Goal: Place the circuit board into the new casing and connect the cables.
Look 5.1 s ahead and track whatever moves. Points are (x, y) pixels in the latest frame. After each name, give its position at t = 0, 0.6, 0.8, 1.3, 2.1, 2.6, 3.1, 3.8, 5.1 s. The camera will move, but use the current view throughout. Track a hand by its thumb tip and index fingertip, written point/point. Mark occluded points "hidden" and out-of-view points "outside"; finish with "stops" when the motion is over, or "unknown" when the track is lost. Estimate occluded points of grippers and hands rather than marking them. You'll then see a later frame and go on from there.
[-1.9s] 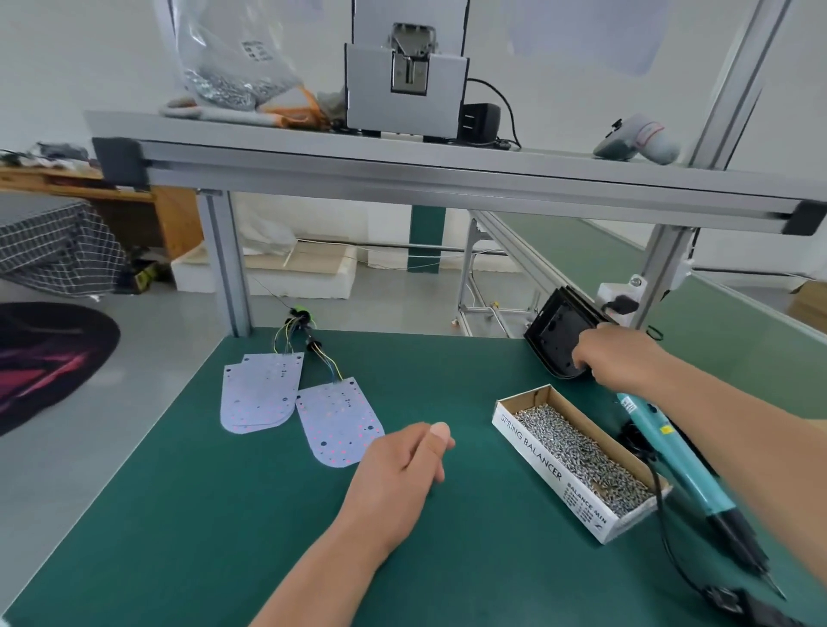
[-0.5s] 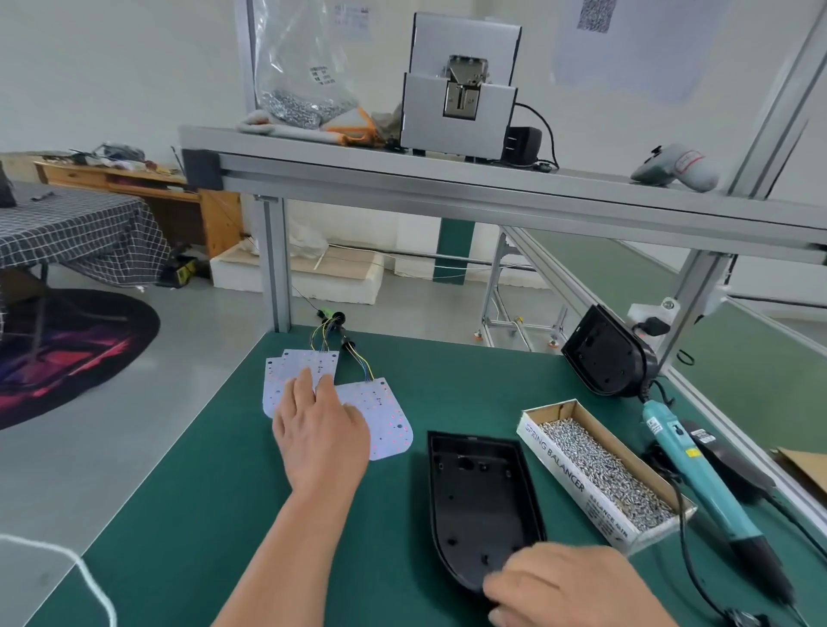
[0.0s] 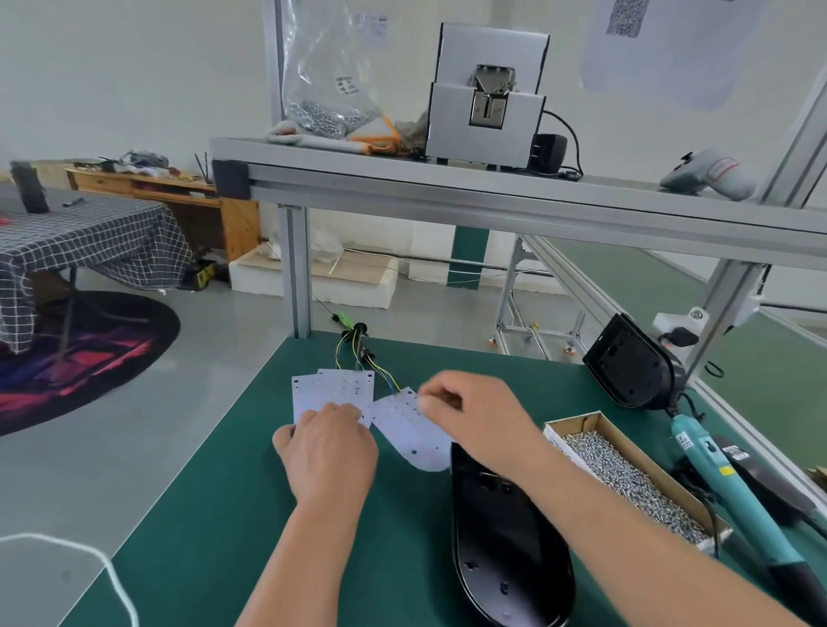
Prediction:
white LED circuit board with black cable: (344, 398) (344, 394) (362, 404) (419, 460) (405, 413) (397, 406) (397, 415) (442, 439) (483, 466)
left hand: (338, 427)/(357, 426) (337, 417)/(334, 397) (342, 398)/(299, 381) (415, 414)/(423, 408) (391, 379)/(420, 382) (376, 374)/(413, 387) (391, 379)/(412, 401) (422, 406)/(438, 409) (461, 418)/(477, 416)
right hand: (422, 403)/(423, 409) (360, 409)/(368, 369) (385, 378)/(379, 345) (487, 377)/(485, 353) (485, 399)/(478, 398) (459, 448)/(469, 438) (563, 385)/(557, 386) (601, 423)/(585, 423) (551, 460)/(555, 465)

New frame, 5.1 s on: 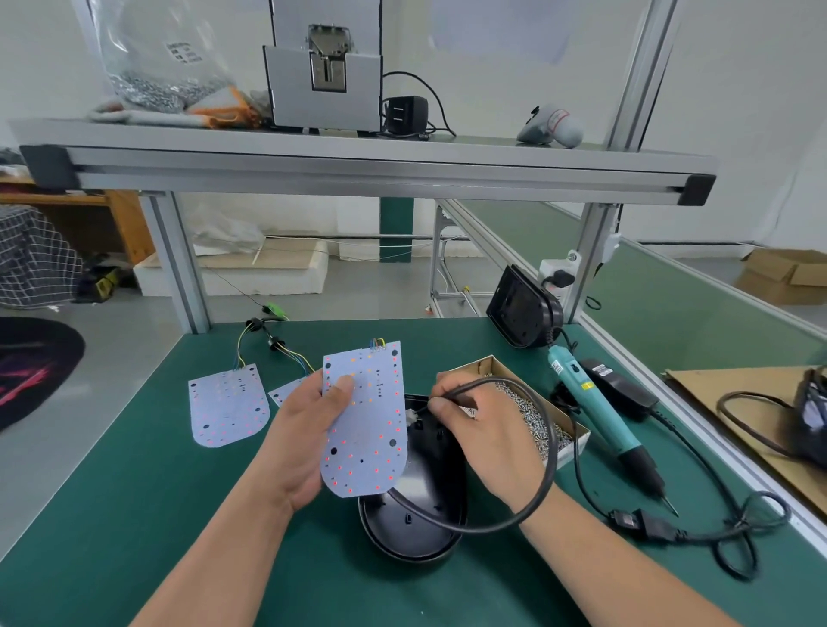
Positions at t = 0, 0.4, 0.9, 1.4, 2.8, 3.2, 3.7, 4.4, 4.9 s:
black plastic casing: (420, 485) (420, 485) (420, 485) (420, 485) (426, 481) (419, 485) (414, 468) (420, 463) (464, 431)
white LED circuit board with black cable: (364, 420) (366, 422) (367, 418) (375, 413) (390, 428) (384, 422) (421, 433) (455, 437) (494, 396)
left hand: (348, 382)/(366, 378) (350, 381)/(371, 380) (350, 378)/(369, 370) (354, 373)/(373, 365) (371, 381)/(383, 363) (362, 374)/(365, 350) (356, 349)/(381, 362) (358, 415)/(388, 407) (299, 397)/(298, 397)
right hand: (433, 404)/(433, 408) (419, 391)/(417, 389) (426, 396)/(425, 393) (423, 394)/(417, 388) (458, 398)/(444, 368) (487, 351)/(421, 387) (446, 393)/(427, 383) (467, 380)/(441, 377) (511, 350)/(483, 336)

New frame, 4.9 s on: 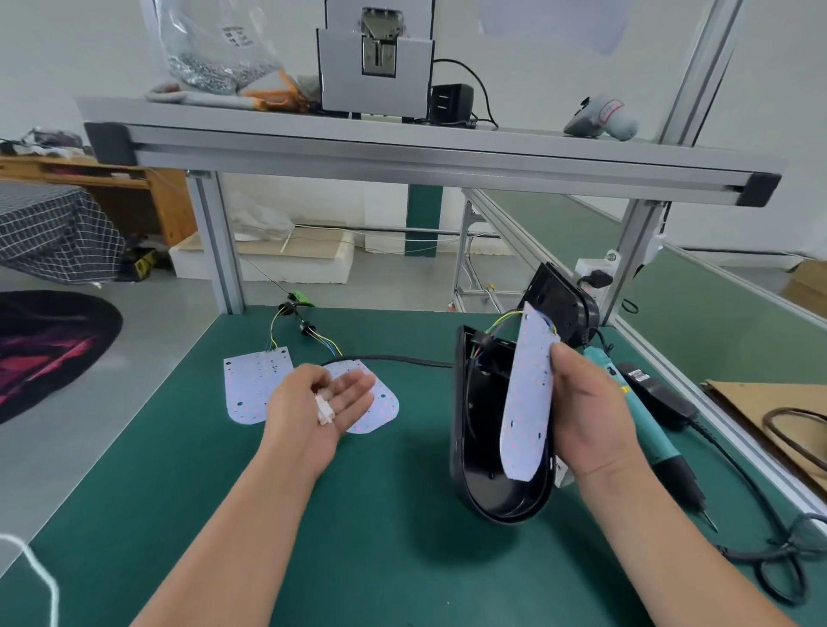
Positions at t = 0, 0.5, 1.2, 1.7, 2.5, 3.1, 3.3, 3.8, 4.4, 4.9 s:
black plastic casing: (492, 427) (486, 452) (495, 434) (476, 463) (471, 465) (433, 424) (431, 421) (422, 410) (427, 413) (419, 419)
white LED circuit board with black cable: (529, 393) (516, 414) (528, 404) (507, 428) (502, 431) (505, 468) (497, 477) (488, 489) stops
left hand: (331, 381)/(330, 381) (417, 389)/(404, 352) (337, 367)/(329, 386) (356, 359)/(351, 379) (441, 433)/(443, 437) (405, 402)/(423, 403) (402, 396)/(406, 404) (404, 386)/(414, 381) (407, 385)/(411, 373) (399, 374)/(419, 362)
right hand: (549, 347)/(520, 332) (524, 360)/(499, 361) (540, 354)/(519, 350) (514, 370)/(494, 368) (509, 369)/(490, 372) (502, 385)/(481, 369) (488, 386)/(468, 356) (407, 371)/(417, 352) (410, 363)/(411, 356) (402, 366)/(400, 354)

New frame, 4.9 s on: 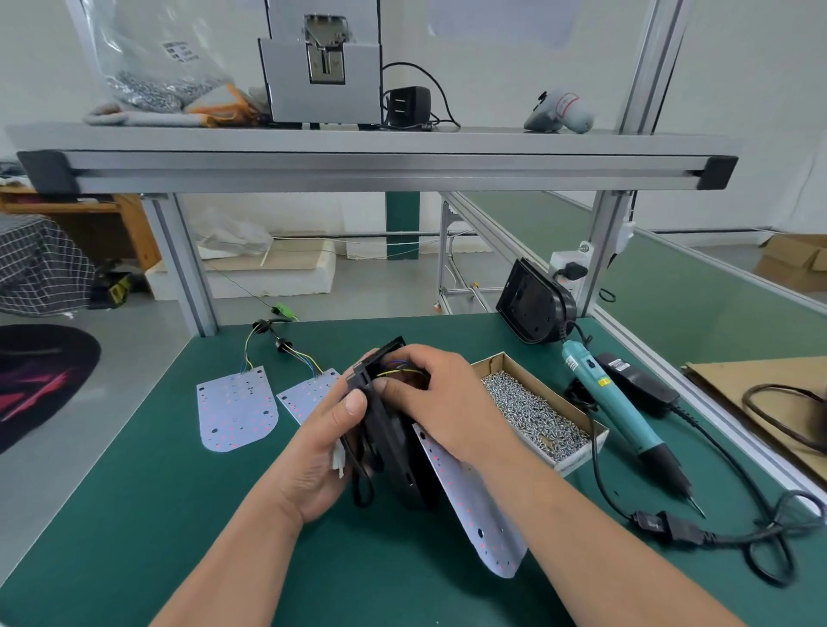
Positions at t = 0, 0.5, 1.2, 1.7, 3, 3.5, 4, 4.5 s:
black plastic casing: (397, 433) (397, 437) (393, 438) (393, 438) (402, 438) (405, 439) (416, 428) (426, 414)
white LED circuit board with black cable: (473, 500) (474, 496) (467, 504) (467, 501) (469, 497) (469, 489) (463, 468) (460, 467)
left hand: (371, 389)/(394, 373) (367, 387)/(399, 371) (365, 381)/(395, 376) (374, 393)/(398, 372) (371, 373)/(404, 379) (366, 371)/(406, 379) (358, 395)/(377, 392) (370, 391)/(394, 384)
right hand: (375, 380)/(373, 367) (382, 374)/(396, 382) (374, 383)/(380, 359) (389, 379)/(379, 376) (401, 373)/(396, 374) (430, 368)/(433, 395) (452, 359)/(464, 383) (471, 352)/(470, 377)

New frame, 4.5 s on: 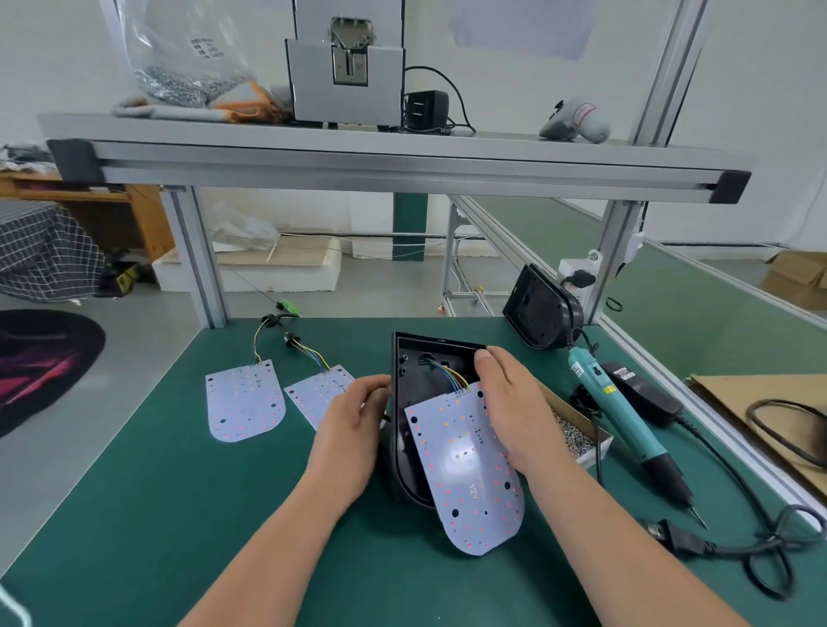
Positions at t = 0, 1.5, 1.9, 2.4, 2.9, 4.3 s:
black plastic casing: (433, 414) (422, 401) (444, 426) (434, 424) (439, 436) (441, 440)
white LED circuit board with black cable: (465, 467) (456, 480) (450, 421) (438, 424) (443, 439) (442, 441)
left hand: (378, 388)/(402, 383) (409, 399)/(369, 342) (426, 413)/(400, 351) (410, 401)/(392, 356) (416, 402)/(412, 369) (420, 405)/(413, 376)
right hand: (480, 354)/(478, 379) (460, 411)/(468, 407) (471, 363)/(475, 355) (485, 343)/(475, 335) (444, 402)/(423, 391) (445, 386)/(448, 366)

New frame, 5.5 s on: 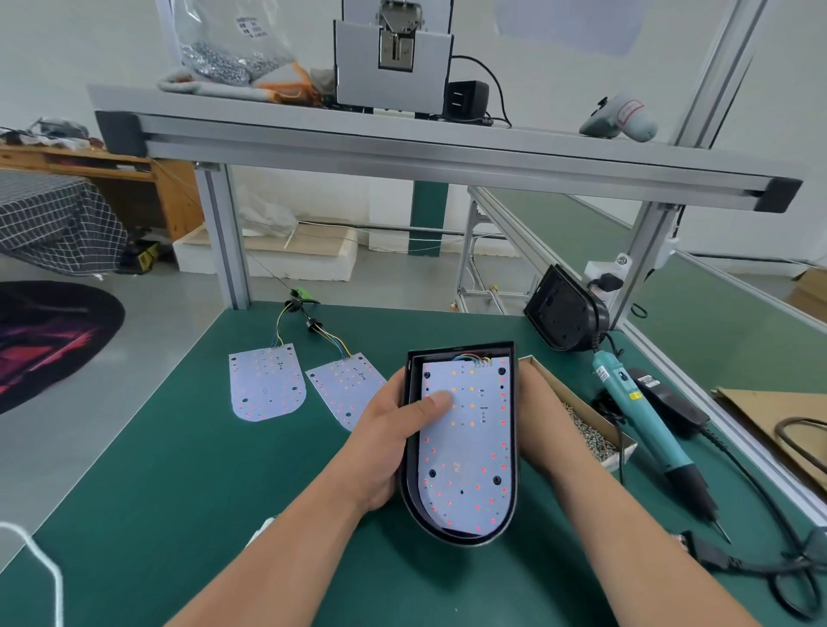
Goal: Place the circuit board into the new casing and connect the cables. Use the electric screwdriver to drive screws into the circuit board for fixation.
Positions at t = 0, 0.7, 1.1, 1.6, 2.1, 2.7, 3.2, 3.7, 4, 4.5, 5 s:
black plastic casing: (460, 442) (457, 432) (475, 431) (478, 422) (457, 445) (456, 485) stops
white LED circuit board with black cable: (465, 443) (462, 438) (481, 441) (489, 431) (469, 456) (479, 498) (540, 495) stops
teal electric screwdriver: (653, 432) (653, 432) (653, 432) (653, 432) (653, 432) (653, 432) (654, 420) (694, 405) (728, 394) (741, 393) (740, 391)
cardboard box of screws: (584, 424) (584, 424) (584, 424) (584, 424) (584, 424) (584, 424) (584, 424) (584, 424) (573, 402) (549, 405) (536, 406)
left hand: (448, 396)/(449, 377) (436, 393)/(432, 376) (416, 398)/(407, 358) (370, 420)/(366, 432) (353, 414)/(337, 377) (371, 384)/(381, 370) (447, 401)/(458, 398) (579, 410)/(559, 430) (575, 461)/(565, 455) (554, 435)/(570, 444) (558, 415)/(561, 425)
right hand: (474, 395)/(457, 395) (470, 393)/(472, 363) (484, 396)/(487, 370) (487, 391)/(490, 368) (465, 415)/(471, 373) (457, 441)/(476, 385) (646, 416)/(654, 416) (684, 428)/(680, 443) (715, 406)/(689, 407) (726, 401)/(697, 399) (725, 398)/(697, 398)

